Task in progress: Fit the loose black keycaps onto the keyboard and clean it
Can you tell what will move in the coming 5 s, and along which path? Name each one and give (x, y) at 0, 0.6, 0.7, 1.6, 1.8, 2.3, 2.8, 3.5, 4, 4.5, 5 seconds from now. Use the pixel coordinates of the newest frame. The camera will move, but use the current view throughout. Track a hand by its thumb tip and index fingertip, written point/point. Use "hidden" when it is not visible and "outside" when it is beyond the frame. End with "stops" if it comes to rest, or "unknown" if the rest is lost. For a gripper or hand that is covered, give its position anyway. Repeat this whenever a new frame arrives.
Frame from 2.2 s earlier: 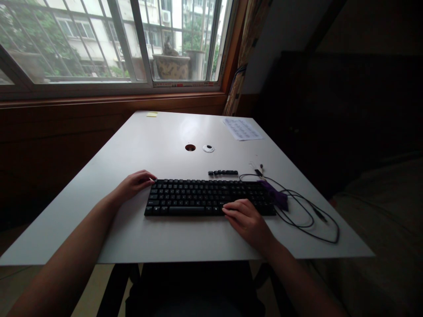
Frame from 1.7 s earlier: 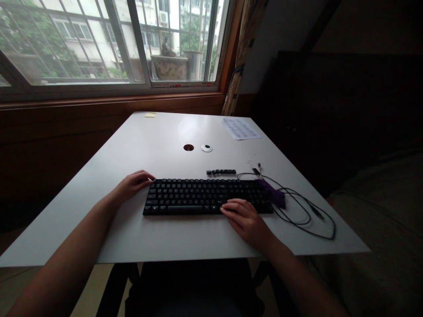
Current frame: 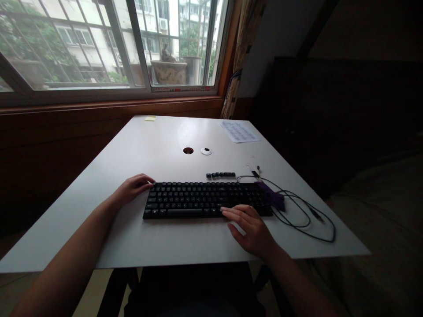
black keycap: (208, 175) (208, 175) (208, 175) (207, 175) (212, 177) (231, 210) (229, 211) (231, 212) hidden hidden hidden
right hand: (231, 225)/(223, 213) (232, 195)/(225, 192) (227, 186)/(222, 185) (210, 175)/(207, 174) (215, 183)/(212, 180) (235, 212)/(231, 210) (231, 212)/(227, 213) (239, 220)/(229, 212) (236, 226)/(227, 213) stops

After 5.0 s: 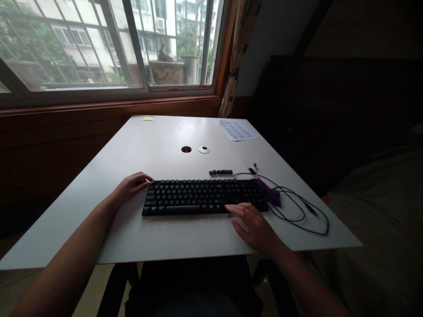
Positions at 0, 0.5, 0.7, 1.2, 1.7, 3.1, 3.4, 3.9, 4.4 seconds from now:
black keycap: (211, 173) (211, 173) (211, 173) (211, 173) (211, 173) (237, 203) (238, 204) (254, 190) (261, 188)
right hand: (236, 221)/(226, 208) (238, 221)/(228, 208) (238, 222)/(229, 211) (240, 221)/(231, 211) (229, 183)/(224, 180) (240, 205)/(237, 202) (241, 207)/(238, 204) (257, 194)/(255, 189) (264, 192)/(263, 188)

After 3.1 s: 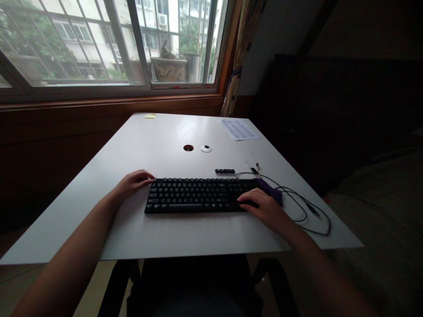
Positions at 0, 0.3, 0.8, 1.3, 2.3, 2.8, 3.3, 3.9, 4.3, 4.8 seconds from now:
black keycap: (239, 203) (241, 204) (257, 190) (264, 187) (239, 201) (236, 202) (235, 203) hidden hidden hidden
right hand: (242, 205)/(239, 201) (243, 206)/(240, 203) (259, 193)/(257, 189) (266, 192)/(265, 188) (240, 205)/(237, 200) (238, 207)/(235, 202) (237, 207)/(232, 203) (243, 220)/(235, 209) (247, 219)/(238, 209) (247, 216)/(238, 207)

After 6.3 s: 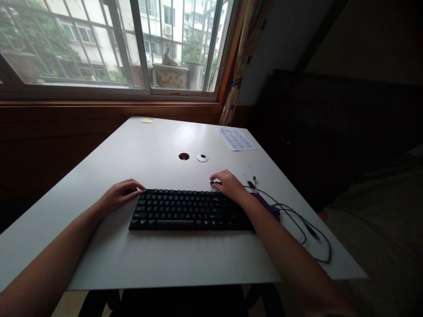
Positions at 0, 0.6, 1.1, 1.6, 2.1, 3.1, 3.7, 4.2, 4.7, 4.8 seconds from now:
black keycap: (212, 182) (229, 205) (236, 224) (236, 223) hidden hidden hidden hidden hidden hidden
right hand: (214, 185)/(210, 181) (233, 207)/(229, 203) (240, 226)/(236, 222) (242, 230)/(235, 223) (244, 237)/(235, 222) (248, 237)/(238, 223) (252, 241)/(242, 224) (253, 244)/(244, 229) stops

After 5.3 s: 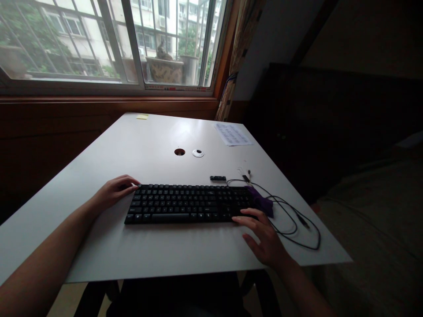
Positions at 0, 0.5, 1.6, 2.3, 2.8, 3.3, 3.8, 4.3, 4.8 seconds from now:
black keycap: (212, 178) (212, 178) (211, 178) (211, 178) (230, 196) (235, 214) (234, 215) (237, 215) hidden
right hand: (243, 233)/(236, 220) (231, 192)/(226, 190) (212, 179)/(208, 178) (212, 181)/(208, 178) (233, 199)/(231, 195) (238, 216)/(235, 211) (237, 217)/(234, 213) (243, 222)/(236, 212) (243, 224)/(233, 215)

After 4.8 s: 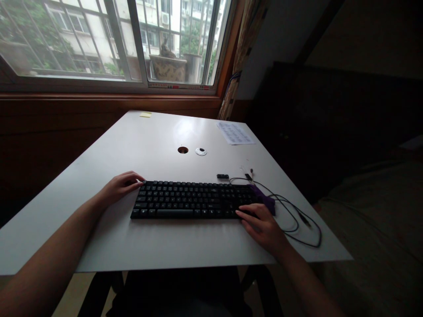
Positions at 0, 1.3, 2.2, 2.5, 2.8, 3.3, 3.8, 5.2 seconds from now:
right hand: (246, 221)/(236, 212) (249, 223)/(240, 216) (237, 214)/(234, 210) (238, 213)/(234, 210) (237, 213)/(234, 211) (238, 211)/(235, 211) (237, 213)/(235, 211) (232, 215)/(235, 209)

